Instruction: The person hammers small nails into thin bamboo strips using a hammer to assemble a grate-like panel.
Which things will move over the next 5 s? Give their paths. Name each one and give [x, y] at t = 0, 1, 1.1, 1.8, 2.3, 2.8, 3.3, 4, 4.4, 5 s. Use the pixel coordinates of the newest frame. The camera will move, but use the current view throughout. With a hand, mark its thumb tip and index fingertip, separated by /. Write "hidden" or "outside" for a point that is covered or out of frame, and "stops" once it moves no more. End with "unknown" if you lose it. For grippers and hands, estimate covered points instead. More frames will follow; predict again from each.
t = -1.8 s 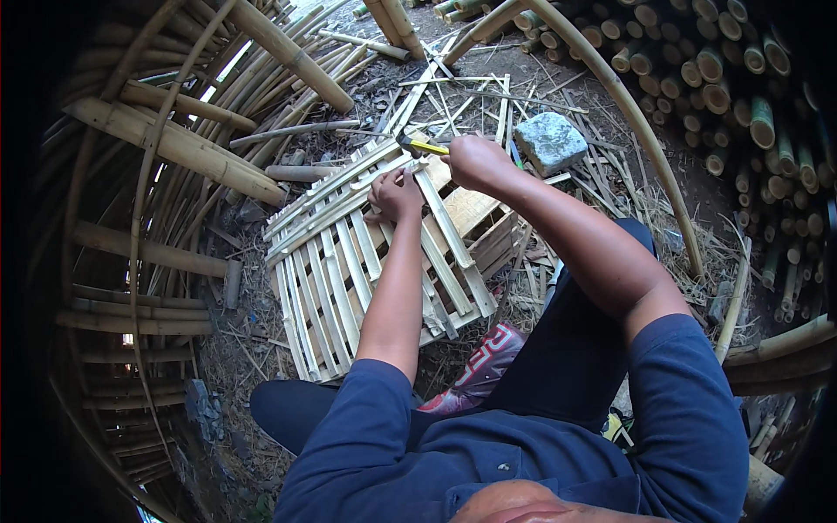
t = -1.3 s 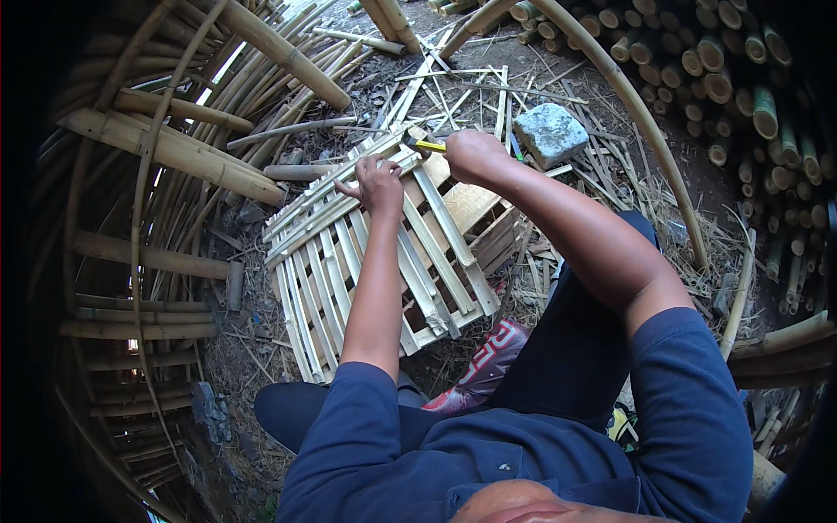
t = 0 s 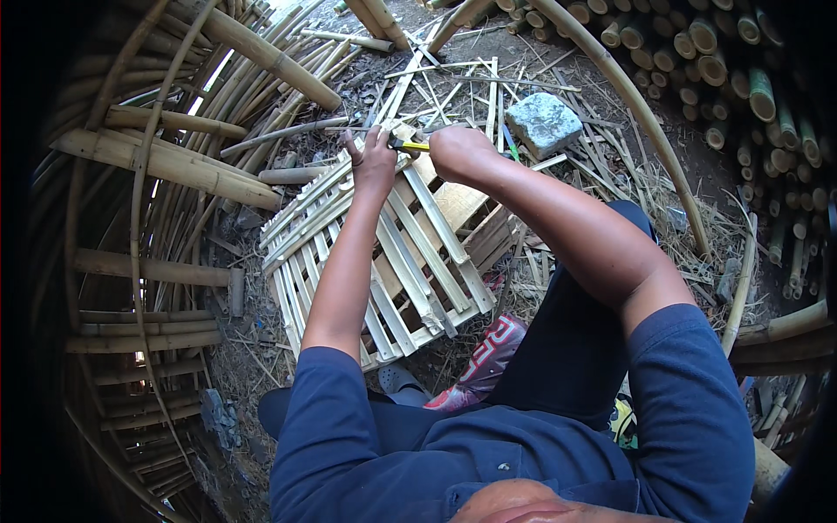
claw hammer with yellow and black handle: [421, 146] [423, 141] [423, 141] [440, 137] [441, 127] [438, 139] [439, 147] [443, 149] stops
left hand: [387, 160]/[390, 163] [394, 164]/[393, 163] [396, 163]/[393, 162] [404, 167]/[401, 162] [407, 166]/[393, 152] [406, 169]/[401, 167] stops
right hand: [445, 162]/[444, 159] [442, 154]/[443, 154] [443, 153]/[443, 153] [456, 152]/[465, 152] [448, 137]/[474, 144] [450, 149]/[472, 154] [453, 155]/[472, 158] [455, 161]/[477, 163] stops

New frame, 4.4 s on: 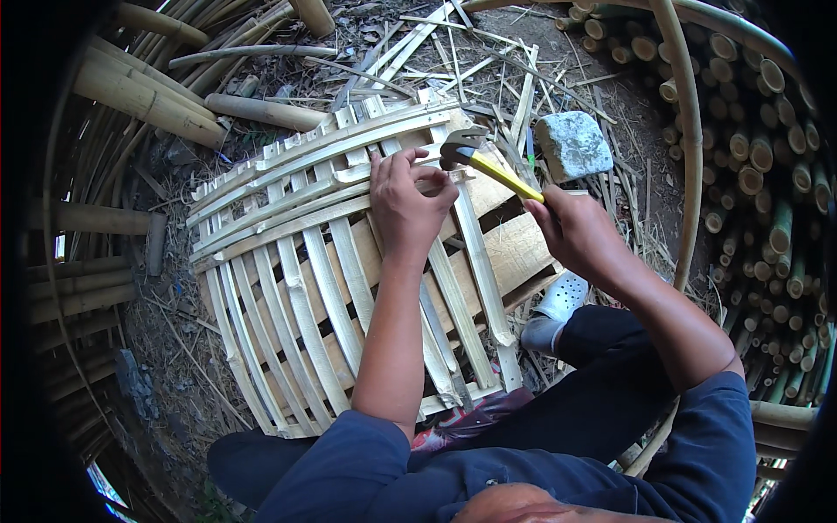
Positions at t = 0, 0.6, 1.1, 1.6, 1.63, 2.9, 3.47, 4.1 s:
left hand: [446, 178]/[435, 176] [443, 180]/[430, 170] [442, 179]/[427, 164] [444, 181]/[429, 169] [444, 180]/[428, 168] [444, 180]/[422, 156] [449, 181]/[423, 146] [445, 179]/[413, 135]

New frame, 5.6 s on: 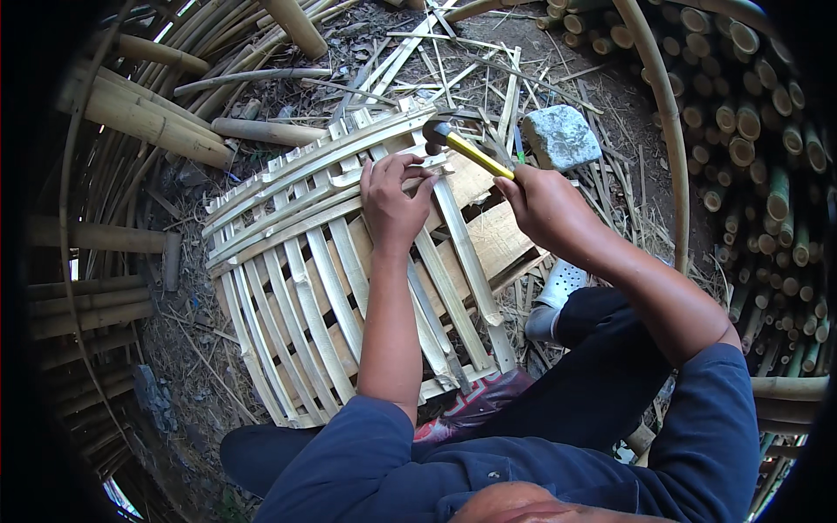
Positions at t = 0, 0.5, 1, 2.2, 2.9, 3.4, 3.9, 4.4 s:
claw hammer with yellow and black handle: [483, 158] [476, 117] [441, 101] [481, 151] [502, 117] [490, 128] [482, 141] [507, 147]
left hand: [432, 176]/[417, 165] [427, 175]/[435, 171] [416, 171]/[418, 170] [376, 205]/[355, 170] [456, 182]/[450, 175] [449, 177]/[437, 172] [447, 172]/[432, 167] [426, 151]/[433, 144]
right hand: [499, 182]/[520, 195] [492, 143]/[510, 166] [456, 128]/[479, 154] [494, 177]/[508, 194] [507, 142]/[518, 168] [497, 155]/[512, 181] [491, 169]/[509, 190] [472, 169]/[495, 202]

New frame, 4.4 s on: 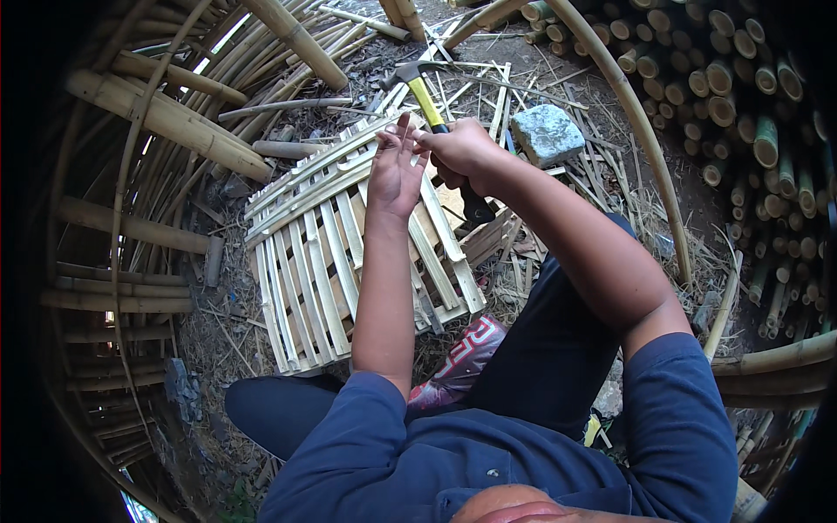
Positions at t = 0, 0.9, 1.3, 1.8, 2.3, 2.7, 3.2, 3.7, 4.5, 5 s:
claw hammer with yellow and black handle: [433, 115] [407, 124] [409, 120] [425, 104] [437, 106] [441, 106] [451, 104] [442, 135] stops
left hand: [388, 130]/[395, 127] [386, 147]/[385, 150] [397, 157]/[403, 158] [394, 142]/[394, 133] [398, 152]/[396, 148] [407, 151]/[404, 149] [406, 157]/[404, 156] stops
right hand: [413, 133]/[432, 153] [390, 149]/[404, 155] [397, 146]/[410, 158] [425, 115]/[434, 133] [454, 111]/[464, 137] [440, 114]/[462, 135] [447, 113]/[471, 133] [452, 147]/[473, 157] [457, 148]/[477, 157] [459, 148]/[480, 160]

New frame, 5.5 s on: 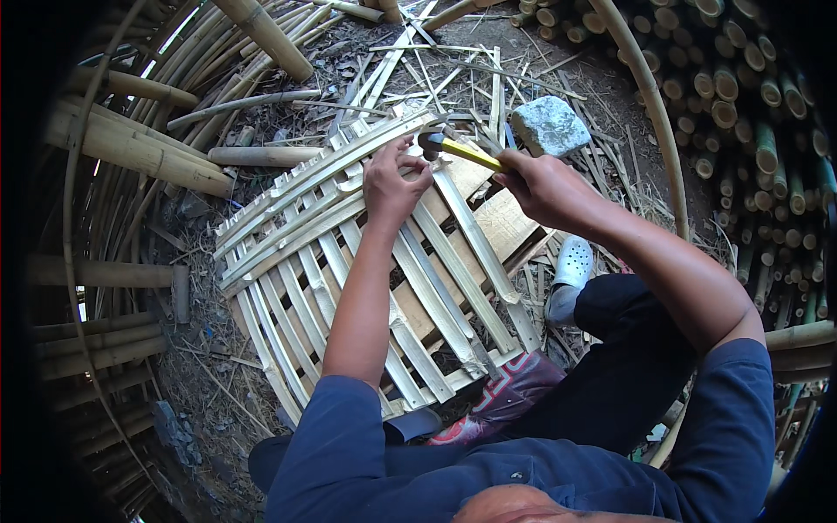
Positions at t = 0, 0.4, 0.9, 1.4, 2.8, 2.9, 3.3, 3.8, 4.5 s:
claw hammer with yellow and black handle: [476, 156] [475, 162] [475, 153] [472, 165] [475, 165] [476, 168] [474, 166] [472, 169] [469, 172]
right hand: [499, 177]/[508, 172] [493, 177]/[507, 181] [491, 176]/[506, 181] [490, 182]/[506, 187] [490, 189]/[506, 192] [490, 188]/[506, 191] [490, 188]/[505, 191] stops

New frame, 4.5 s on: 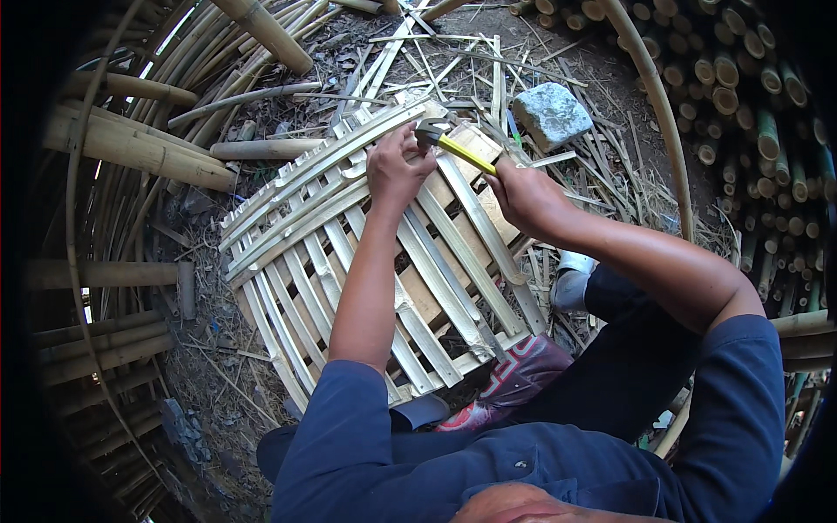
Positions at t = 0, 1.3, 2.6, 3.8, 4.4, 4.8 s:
claw hammer with yellow and black handle: [472, 157] [479, 135] [476, 134] [475, 155] [477, 143] [476, 151]
left hand: [429, 153]/[416, 129] [431, 152]/[411, 123] [430, 154]/[407, 123] [432, 153]/[411, 125] [425, 155]/[411, 121] [384, 147]/[378, 118]

